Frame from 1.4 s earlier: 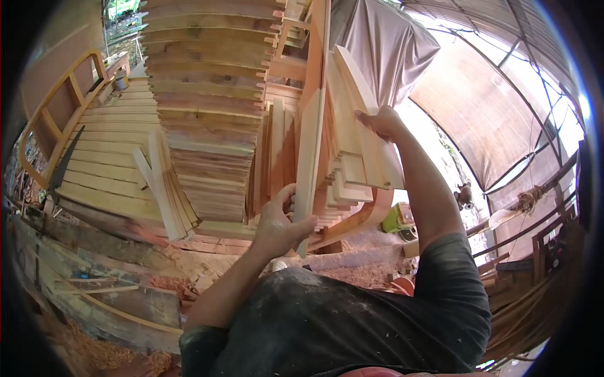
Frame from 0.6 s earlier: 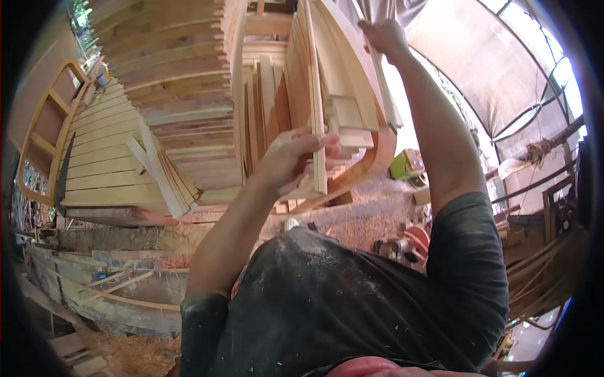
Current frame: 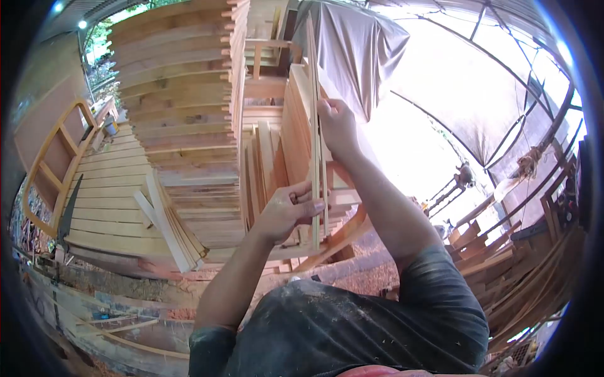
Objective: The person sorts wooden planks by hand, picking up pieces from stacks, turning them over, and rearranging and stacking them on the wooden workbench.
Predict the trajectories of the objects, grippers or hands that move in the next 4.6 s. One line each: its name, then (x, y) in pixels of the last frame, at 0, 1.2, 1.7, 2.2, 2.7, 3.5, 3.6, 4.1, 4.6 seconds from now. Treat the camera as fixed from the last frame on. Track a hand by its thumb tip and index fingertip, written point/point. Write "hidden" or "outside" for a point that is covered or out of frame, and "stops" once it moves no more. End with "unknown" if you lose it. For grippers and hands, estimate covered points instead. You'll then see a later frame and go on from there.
pale wooden slats: (313, 132) outside (356, 12) (328, 84) (309, 108) (100, 267) (106, 277) (142, 250) (165, 232)
long pale wooden plank: (322, 132) outside (370, 3) (379, 61) (353, 131) (336, 127) stops
left hand: (324, 202)/(328, 188) (346, 133)/(341, 106) (341, 128)/(337, 107) (331, 144)/(327, 118) (309, 204)/(295, 169) (131, 294)/(102, 235) (126, 288)/(104, 253) (178, 276)/(177, 276) (236, 263)/(234, 262)
right hand: (322, 102)/(324, 106) (345, 74)/(345, 47) (351, 72)/(352, 50) (384, 39)/(381, 31) (337, 112)/(349, 109) (331, 126)/(348, 124) (324, 133)/(341, 127) (333, 128)/(343, 111) (328, 127)/(344, 108)

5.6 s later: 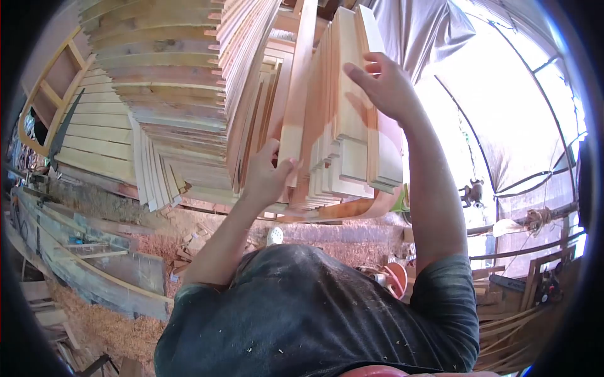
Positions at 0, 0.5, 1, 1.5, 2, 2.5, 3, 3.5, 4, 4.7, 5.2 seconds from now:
long pale wooden plank: (382, 104) (408, 97) (387, 99) (380, 100) (379, 96) (371, 102) (372, 103) (359, 101) (358, 93) stops
pinkish wooden plank: (298, 85) (384, 112) (384, 112) (384, 112) (384, 112) (384, 112) hidden hidden hidden hidden hidden
small bunch of reddish slats: hidden hidden hidden hidden hidden hidden hidden (271, 136) (277, 120) (294, 142) (96, 225)
left hand: (292, 157)/(289, 151) (277, 168)/(281, 171) (277, 201)/(275, 199) (275, 203)/(272, 200) (271, 206)/(268, 203) (275, 207)/(272, 203) (274, 208)/(272, 204) (281, 184)/(274, 178) (287, 177)/(281, 169) (248, 238)/(243, 219) (164, 270)/(149, 248)
right hand: (347, 69)/(374, 53) (385, 75)/(393, 66) (374, 84)/(386, 72) (368, 83)/(385, 73) (376, 83)/(388, 73) (375, 83)/(379, 79) (381, 80)/(386, 76) (373, 80)/(389, 70) (372, 82)/(388, 72) (355, 69)/(387, 61) (65, 279)/(54, 263)

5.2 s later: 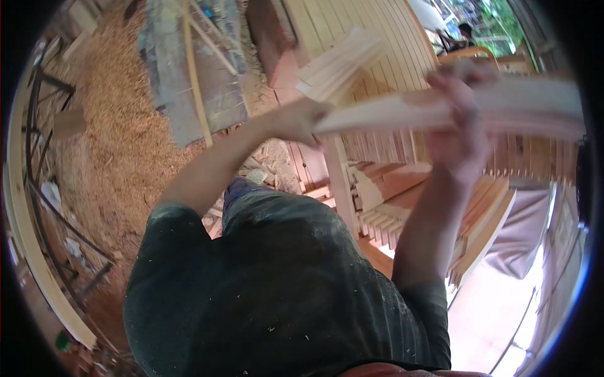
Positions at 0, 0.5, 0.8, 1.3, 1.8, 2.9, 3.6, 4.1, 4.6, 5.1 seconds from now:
small bunch of reddish slats: (444, 111) (257, 11) outside (440, 102) (384, 138) (322, 70) (364, 57) (339, 63) stops
long cream wooden plank: hidden hidden hidden (480, 91) (521, 195) (529, 249) (510, 235) stops
bunch of pinkish wooden slats: hidden hidden hidden hidden hidden hidden hidden hidden (419, 173) (404, 166)
left hand: (320, 149)/(330, 123) (232, 88)/(228, 71) (293, 57)/(299, 57) (361, 122)/(361, 117) (323, 149)/(326, 142) (315, 133)/(313, 129) (363, 69)/(352, 53) (333, 182)/(332, 182) (403, 189)/(404, 166) (392, 180)/(387, 172)
right hand: (450, 90)/(461, 76) (205, 74)/(214, 48) (278, 65)/(303, 17) (574, 140)/(566, 123) unknown

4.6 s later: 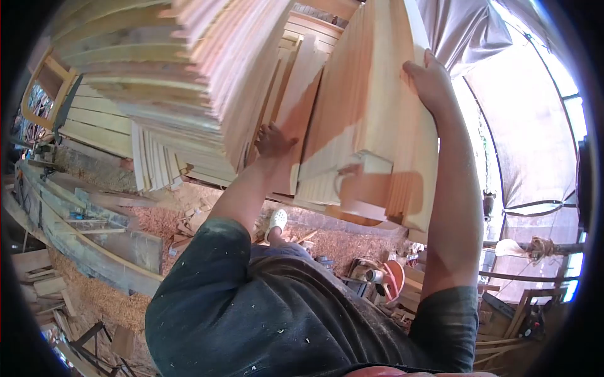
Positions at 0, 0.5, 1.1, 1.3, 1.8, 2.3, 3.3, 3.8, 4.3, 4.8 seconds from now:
bunch of pinkish wooden slats: (288, 108) (271, 122) (322, 103) (351, 138) (57, 275) (60, 283) (50, 316) (51, 312) (53, 306) (46, 276)
left hand: (294, 141)/(269, 124) (276, 147)/(269, 144) (288, 191)/(280, 157) (266, 243)/(258, 199) (130, 281)/(110, 257) (116, 283)/(100, 273) (90, 287)/(73, 270) (88, 277)/(79, 269) (91, 272)/(81, 269) (109, 260)/(91, 259)
right hand: (409, 65)/(418, 62) (408, 65)/(415, 67) (423, 35)/(456, 38) (487, 17)/outside unknown

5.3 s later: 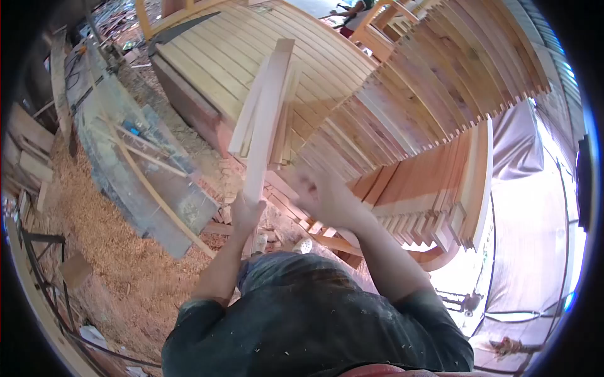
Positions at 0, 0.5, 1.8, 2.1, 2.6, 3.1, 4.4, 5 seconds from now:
bunch of pinkish wooden slats: (269, 118) (276, 101) (265, 126) stops
thick bundle of uneven planks: hidden hidden (389, 162) (384, 160) (382, 169) (391, 172) (387, 175) (404, 182)
left hand: (263, 203)/(251, 194) (279, 130)/(266, 122) (376, 192)/(373, 169) (371, 191)/(367, 170) (370, 206)/(362, 190) (371, 215)/(362, 207) (367, 214)/(359, 196) (388, 218)/(386, 211)
right hand: (295, 200)/(297, 172) (444, 275)/(450, 254) (474, 214)/(482, 204) (476, 214)/(482, 204) (477, 214)/(481, 203) (476, 216)/(481, 204) (478, 215)/(483, 205) (472, 252)/(464, 250)

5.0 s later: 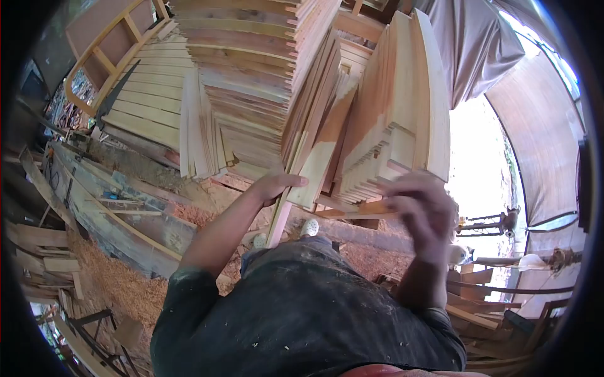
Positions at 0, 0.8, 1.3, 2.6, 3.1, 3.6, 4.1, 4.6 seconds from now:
thick bundle of uneven planks: (314, 132) (282, 162) (122, 141) (63, 213) (67, 237) (64, 250) (64, 248) (61, 245)
left hand: (306, 181)/(313, 172) (221, 250)/(224, 198) (164, 229)/(147, 203) (118, 242)/(101, 234) (96, 240)/(77, 228) (58, 265)/(55, 224) (64, 261)/(48, 228) (72, 256)/(49, 220)
right hand: (401, 195)/(393, 194) (321, 177)/(271, 130) (93, 222)/(77, 188) (91, 263)/(76, 241) (61, 271)/(42, 233) (43, 273)/(35, 248) (41, 267)/(32, 237) (40, 269)/(33, 238)

